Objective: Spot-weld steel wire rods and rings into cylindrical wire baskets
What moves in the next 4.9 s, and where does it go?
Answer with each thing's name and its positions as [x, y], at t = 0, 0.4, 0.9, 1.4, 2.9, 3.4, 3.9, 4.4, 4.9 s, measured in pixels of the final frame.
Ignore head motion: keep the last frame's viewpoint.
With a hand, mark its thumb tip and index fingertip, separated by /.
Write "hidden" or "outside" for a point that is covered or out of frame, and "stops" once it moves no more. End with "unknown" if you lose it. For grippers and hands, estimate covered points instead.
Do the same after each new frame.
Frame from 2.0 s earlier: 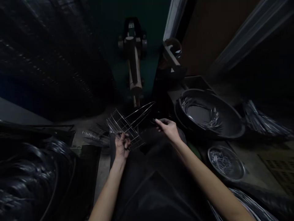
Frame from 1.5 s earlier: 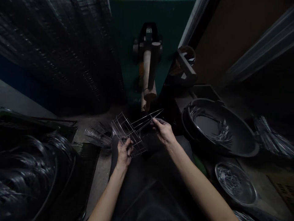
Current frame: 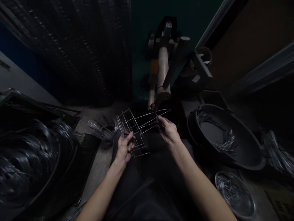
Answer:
round wire basket with handle: [134, 131] [133, 130] [133, 127] [139, 133] [143, 137] [137, 137] [134, 135] [133, 134] [132, 132]
small bent wire piece: [157, 115] [156, 113] [154, 108] hidden hidden hidden hidden hidden hidden
small bent wire piece: hidden hidden hidden hidden hidden [165, 122] [158, 116] [156, 113] [154, 107]
left hand: [133, 132]/[129, 135] [133, 131]/[129, 133] [132, 127]/[128, 129] [143, 144]/[135, 143] [141, 147]/[135, 134] [132, 146]/[128, 134] [126, 141]/[125, 135] [125, 136]/[123, 134] [123, 132]/[122, 133]
right hand: [156, 115]/[159, 117] [156, 114]/[159, 116] [162, 118]/[165, 119] [153, 121]/[153, 119] [233, 190]/[232, 189] [165, 122]/[165, 123] [157, 118]/[160, 119] [155, 114]/[159, 116] [161, 117]/[163, 118]

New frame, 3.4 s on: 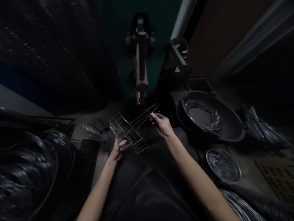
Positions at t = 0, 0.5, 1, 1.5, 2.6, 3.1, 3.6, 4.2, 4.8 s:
round wire basket with handle: [130, 132] [126, 131] [125, 130] [124, 128] hidden hidden hidden hidden hidden
small bent wire piece: [150, 113] [144, 109] [142, 107] [141, 102] hidden hidden hidden hidden hidden
left hand: [125, 141]/[122, 131] [119, 137]/[118, 132] [117, 133]/[116, 132] [115, 130]/[115, 131] unknown
right hand: [150, 113]/[152, 115] [143, 110]/[146, 111] [142, 107]/[145, 108] [146, 109]/[149, 110] [168, 129]/[168, 127] [168, 140]/[171, 135] [173, 142]/[175, 140] [207, 119]/[206, 117] [202, 113]/[202, 113]

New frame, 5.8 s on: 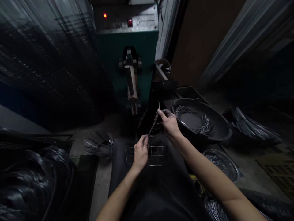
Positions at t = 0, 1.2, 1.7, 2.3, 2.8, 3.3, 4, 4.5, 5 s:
round wire basket frame: [149, 156] [151, 148] [147, 141] [142, 128] [141, 125] [141, 126] [136, 126] [135, 126] [140, 140]
pair of U-shaped handle wires: [154, 120] [144, 125] [143, 121] [138, 113] [138, 112] [139, 116] [133, 111] [133, 112] [144, 113]
left hand: [149, 137]/[152, 140] [145, 157]/[138, 135] [142, 145]/[131, 127] [138, 130]/[123, 113] [136, 128]/[124, 109] [136, 127]/[124, 106] [130, 126]/[116, 106] [128, 126]/[115, 106] [138, 148]/[138, 131]
right hand: [156, 108]/[159, 114] [139, 124]/[142, 125] [139, 119]/[142, 120] [132, 105]/[137, 107] [131, 104]/[138, 106] [136, 101]/[139, 105] [132, 102]/[138, 105] [132, 102]/[137, 104] [146, 105]/[147, 108]

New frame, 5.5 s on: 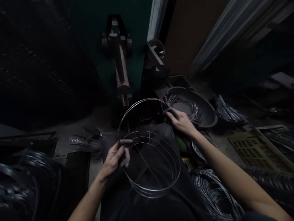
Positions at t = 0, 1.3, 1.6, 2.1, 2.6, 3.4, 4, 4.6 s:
round wire basket frame: [151, 163] [141, 147] [139, 146] [142, 146] [138, 146] [137, 128] [134, 118] [132, 118]
pair of U-shaped handle wires: [143, 103] [157, 121] [149, 120] [144, 115] [140, 117] [134, 103] [129, 103] [129, 104]
left hand: [123, 143]/[131, 137] [137, 162]/[137, 156] [136, 151]/[134, 153] [140, 136]/[141, 135] [137, 135]/[137, 132] [132, 132]/[119, 117] [129, 121]/[115, 103] [127, 119]/[113, 101]
right hand: [166, 113]/[163, 114] [158, 129]/[151, 118] [148, 132]/[150, 119] [150, 130]/[162, 115] [136, 138]/[138, 137] [129, 108]/[132, 107] [125, 99]/[131, 99] [130, 91]/[135, 94]

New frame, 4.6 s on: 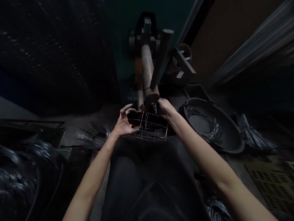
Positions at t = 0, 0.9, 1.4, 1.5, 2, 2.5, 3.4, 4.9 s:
round wire basket frame: [149, 126] [141, 123] [154, 143] [159, 140] [166, 149] [165, 220] [156, 202] [163, 197]
pair of U-shaped handle wires: [147, 110] [140, 108] [167, 116] [169, 120] [173, 115] [166, 133] [147, 123] [148, 112]
left hand: [142, 126]/[131, 104] [134, 124]/[122, 102] [134, 149]/[136, 127] [140, 142]/[143, 131] [141, 132]/[144, 134] [140, 135]/[139, 139] [140, 127]/[141, 124] [139, 113]/[138, 116]
right hand: [150, 96]/[155, 100] [142, 98]/[147, 98] [160, 112]/[158, 117] [152, 131]/[150, 134] [193, 138]/[185, 133] [197, 156]/[179, 146] [162, 130]/[153, 121] [157, 114]/[155, 113]

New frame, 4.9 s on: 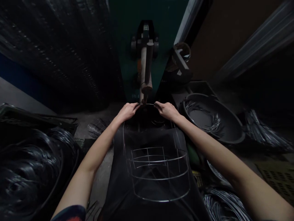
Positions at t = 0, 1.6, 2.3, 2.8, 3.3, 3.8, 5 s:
round wire basket frame: [158, 172] hidden [135, 126] [130, 128] [128, 126] [128, 126] [145, 131]
pair of U-shaped handle wires: [148, 105] hidden [153, 112] [146, 111] [143, 111] [142, 111] [144, 113]
small bent wire piece: hidden hidden [165, 118] [150, 109] [147, 107] [145, 106] hidden
right hand: [155, 107]/[155, 106] [216, 161]/[217, 159] [167, 119]/[167, 121] [150, 110]/[152, 112] [147, 108]/[150, 110] [146, 107]/[148, 108] [142, 113]/[142, 117]

